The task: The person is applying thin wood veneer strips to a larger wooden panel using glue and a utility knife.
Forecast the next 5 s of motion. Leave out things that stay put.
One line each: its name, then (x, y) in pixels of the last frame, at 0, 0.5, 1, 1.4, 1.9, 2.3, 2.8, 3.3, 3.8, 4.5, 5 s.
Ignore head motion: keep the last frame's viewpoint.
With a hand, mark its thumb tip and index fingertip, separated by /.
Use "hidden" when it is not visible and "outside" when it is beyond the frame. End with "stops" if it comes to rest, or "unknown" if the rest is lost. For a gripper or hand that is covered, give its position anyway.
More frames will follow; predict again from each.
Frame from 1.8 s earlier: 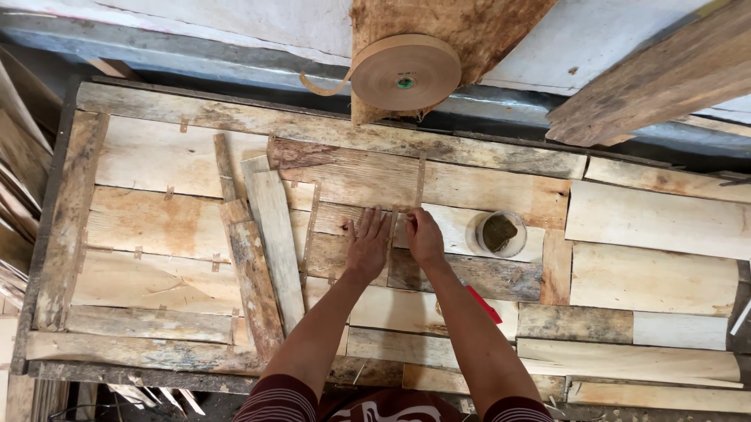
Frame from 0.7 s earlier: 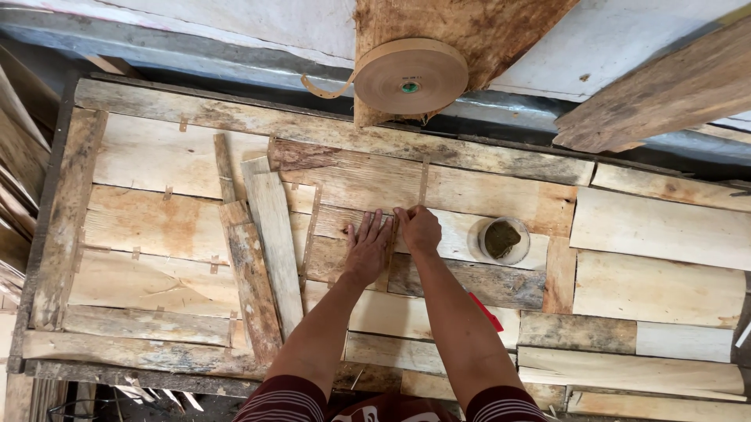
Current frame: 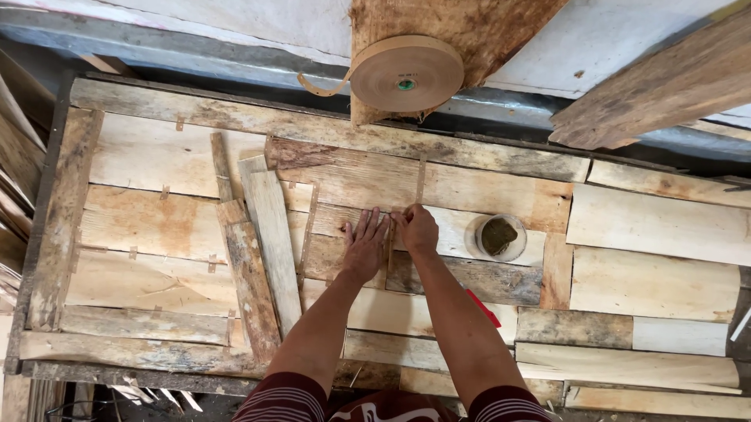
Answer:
left hand: (381, 243)/(386, 215) (380, 243)/(387, 215) (381, 243)/(387, 216) (380, 243)/(388, 215) (380, 241)/(387, 215) (380, 243)/(387, 215) (379, 243)/(387, 216) (380, 243)/(387, 216) (390, 242)/(387, 216) (391, 255)/(387, 216) (388, 273)/(387, 215)
right hand: (390, 214)/(407, 218) (390, 220)/(408, 218) (391, 227)/(409, 217) (392, 231)/(407, 218) (393, 240)/(406, 223) (390, 245)/(403, 227) (401, 244)/(409, 232) (397, 251)/(406, 239) (395, 261)/(405, 241) stops

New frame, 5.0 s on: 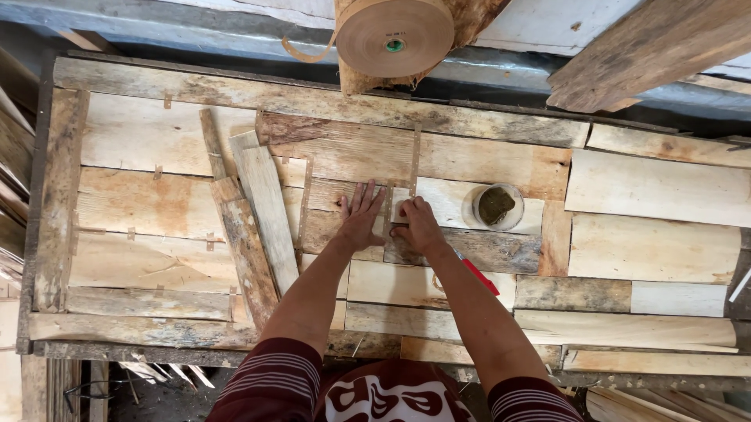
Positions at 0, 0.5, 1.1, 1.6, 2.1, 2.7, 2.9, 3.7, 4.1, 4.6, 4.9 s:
left hand: (386, 247)/(382, 188) (388, 244)/(382, 189) (388, 243)/(382, 187) (389, 243)/(384, 187) (390, 241)/(383, 186) (390, 241)/(380, 185) (391, 240)/(380, 183) (387, 245)/(379, 184) (382, 231)/(378, 183) (376, 227)/(378, 191) (371, 250)/(371, 226)
right hand: (392, 235)/(403, 214) (392, 235)/(401, 214) (384, 219)/(406, 209) (389, 207)/(411, 202) (386, 203)/(412, 195) (387, 192)/(404, 187) (387, 184)/(396, 197) (389, 196)/(400, 200) (384, 240)/(394, 211) stops

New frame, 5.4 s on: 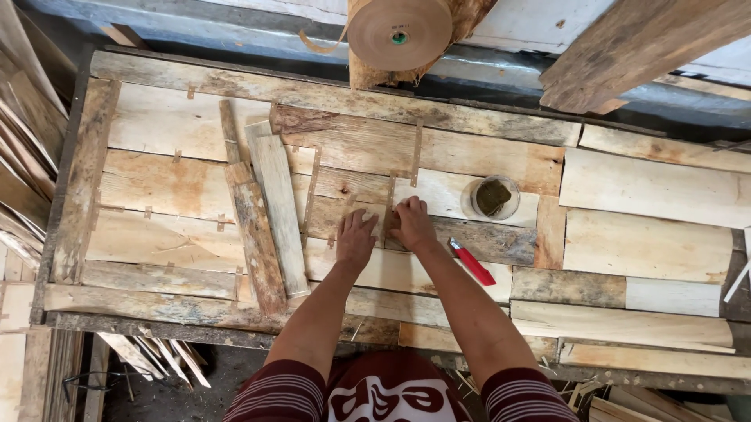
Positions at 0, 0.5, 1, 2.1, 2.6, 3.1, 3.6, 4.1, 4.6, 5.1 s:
clear plastic cup with brown sponge: (492, 198) (490, 197) (450, 196) stops
left hand: (375, 239)/(377, 215) (374, 239)/(375, 217) (374, 240)/(375, 216) (369, 243)/(384, 225) (371, 245)/(381, 221) (372, 246)/(380, 221) (370, 245)/(383, 232) (370, 245)/(375, 228) (372, 246)/(375, 227) (362, 237)/(374, 221)
right hand: (392, 233)/(397, 213) (464, 221)/(476, 200) (424, 216)/(445, 192) (403, 252)/(398, 237) (391, 262)/(386, 245) (390, 261)/(385, 242) (400, 231)/(402, 222) (382, 231)/(399, 223) (389, 221)/(399, 222) (382, 232)/(399, 224)

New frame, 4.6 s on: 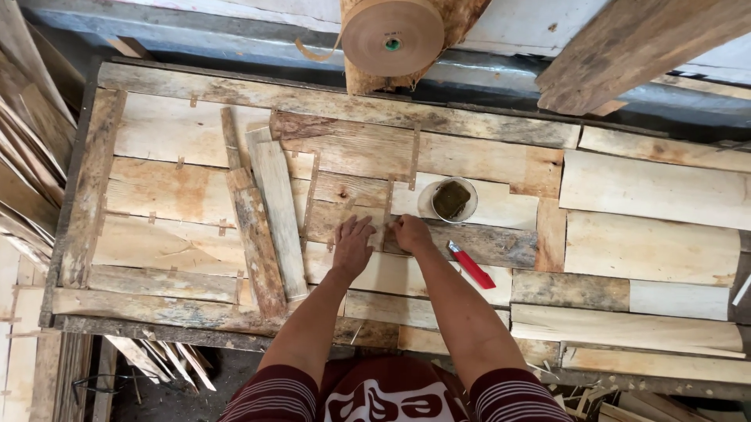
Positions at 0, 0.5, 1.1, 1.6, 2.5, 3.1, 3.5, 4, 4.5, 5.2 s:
left hand: (372, 250)/(374, 231) (361, 241)/(373, 225) (342, 260)/(352, 246) (358, 302)/(361, 276) (365, 316)/(364, 288) (363, 311)/(362, 286) (357, 304)/(362, 284) (343, 303)/(352, 283) (339, 304)/(348, 286) (339, 306)/(346, 290)
right hand: (389, 225)/(399, 226) (382, 236)/(399, 228) (396, 233)/(402, 228) (389, 295)/(394, 281) (413, 319)/(411, 302) (415, 322)/(414, 302) (416, 323)/(415, 303) (413, 324)/(413, 305) (405, 322)/(406, 302) (406, 319)/(406, 303)

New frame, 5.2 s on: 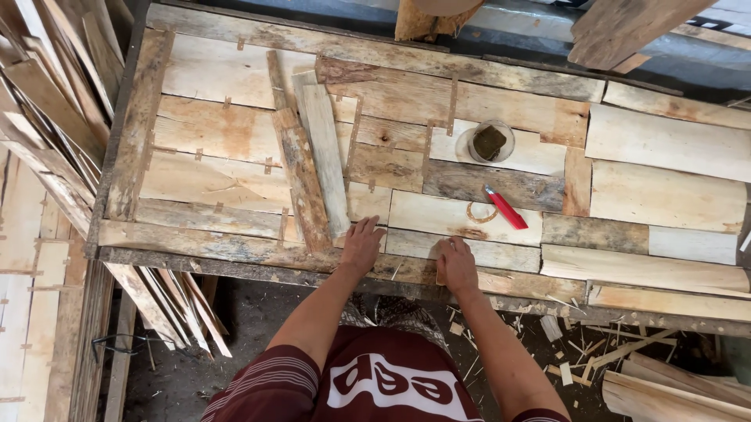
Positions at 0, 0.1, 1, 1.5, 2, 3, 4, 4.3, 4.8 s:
curled strip of brown paper tape: (481, 218) (481, 218) (481, 218) (462, 216) (469, 209) (501, 156) (494, 162) stops
left hand: (377, 246)/(383, 231) (376, 246)/(384, 231) (385, 223)/(389, 218) (446, 230)/(444, 220) (471, 209)/(470, 201) (494, 157)/(494, 148) (480, 154)/(480, 154) (491, 156)/(482, 153) (481, 153)/(481, 151)
right hand: (441, 258)/(441, 242) (442, 255)/(441, 243) (461, 234)/(473, 231) (472, 221)/(473, 219) (479, 209)/(471, 207) (518, 144)/(518, 142) (490, 157)/(507, 150) stops

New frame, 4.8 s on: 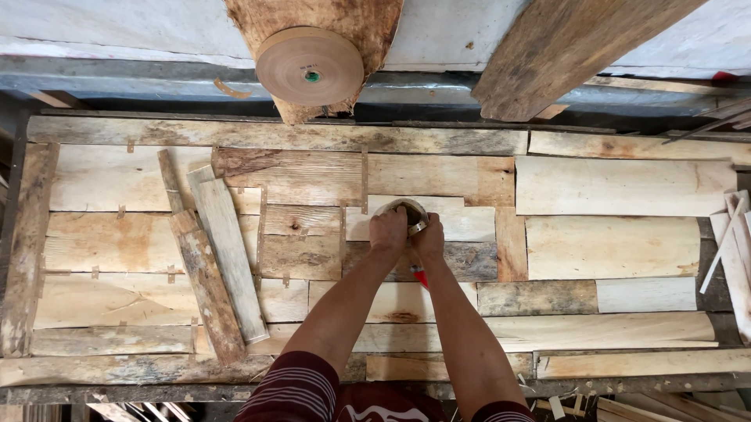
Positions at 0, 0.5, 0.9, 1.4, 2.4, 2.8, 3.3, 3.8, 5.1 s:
curled strip of brown paper tape: (417, 226) (416, 226) (411, 228) (404, 231) (418, 229) (423, 228) (422, 241) (413, 256) (331, 297)
left hand: (398, 222)/(398, 218) (398, 224)/(395, 214) (402, 229)/(392, 223) (398, 245)/(381, 226) (413, 242)/(397, 214) (415, 245)/(399, 220) (406, 270)/(406, 256) (402, 271)/(402, 258) (322, 322)/(319, 314)
right hand: (408, 225)/(425, 215) (406, 230)/(425, 217) (408, 228)/(421, 222) (408, 222)/(424, 224) (418, 222)/(440, 219) (427, 217)/(448, 219) (434, 212)/(450, 219) (444, 238)/(450, 231) (347, 274)/(352, 271)

